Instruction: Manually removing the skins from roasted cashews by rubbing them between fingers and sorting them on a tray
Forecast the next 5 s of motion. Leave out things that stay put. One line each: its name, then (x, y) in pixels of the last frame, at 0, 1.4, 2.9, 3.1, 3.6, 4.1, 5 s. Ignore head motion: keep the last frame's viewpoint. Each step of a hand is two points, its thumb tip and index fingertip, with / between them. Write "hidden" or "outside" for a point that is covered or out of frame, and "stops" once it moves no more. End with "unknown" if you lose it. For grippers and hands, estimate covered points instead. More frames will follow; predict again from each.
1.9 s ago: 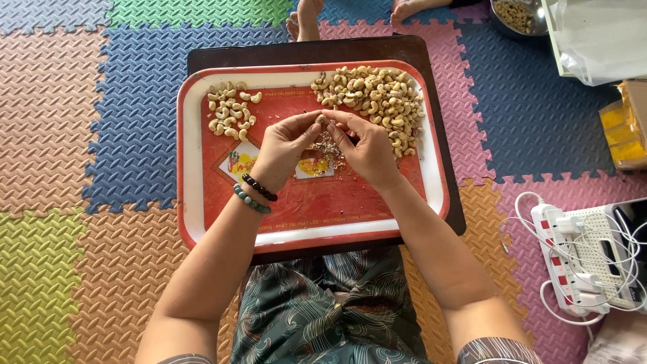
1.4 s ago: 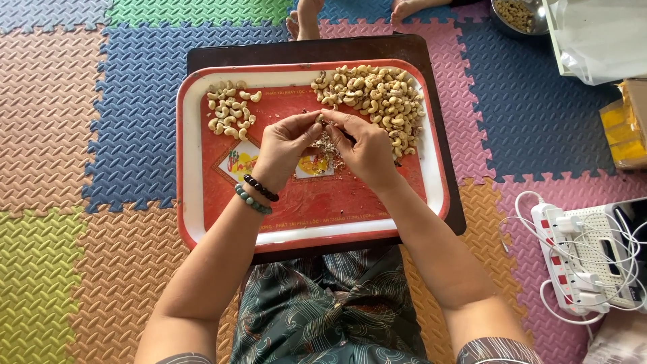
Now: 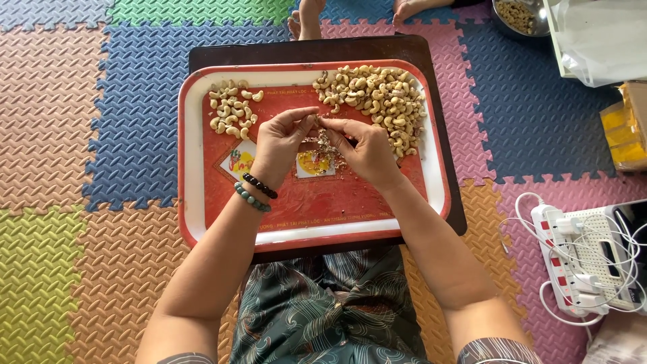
left hand: (309, 116)/(313, 108) (319, 127)/(320, 104) (318, 125)/(318, 106) (317, 126)/(318, 106) (316, 124)/(322, 113) (315, 122)/(324, 113) (319, 128)/(327, 115)

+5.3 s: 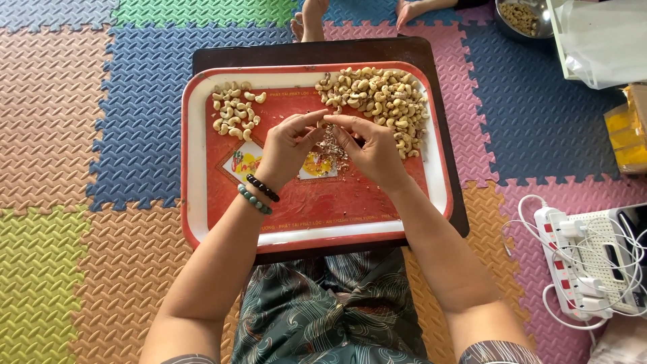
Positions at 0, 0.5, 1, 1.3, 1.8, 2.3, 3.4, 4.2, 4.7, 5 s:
cashew nut: (321, 123) (317, 123) (321, 124) (322, 124) (306, 119) (263, 111) stops
cashew nut: hidden hidden hidden hidden hidden (331, 93) (328, 100) (319, 117) stops
small dark-handled peeling knife: (358, 139) (355, 139) (352, 139) (352, 138) (379, 122) (406, 134) (363, 131) (356, 140) stops
left hand: (323, 128)/(324, 110) (309, 118)/(314, 110) (321, 130)/(320, 115) (322, 132)/(320, 115) (311, 124)/(308, 102) (300, 118)/(310, 109) (317, 121)/(319, 104) (319, 125)/(315, 106) stops
right hand: (331, 127)/(323, 117) (327, 127)/(319, 117) (328, 129)/(319, 116) (330, 128)/(322, 119) (360, 107)/(358, 86) (342, 108)/(337, 93) (344, 114)/(331, 100) (328, 128)/(322, 117) stops

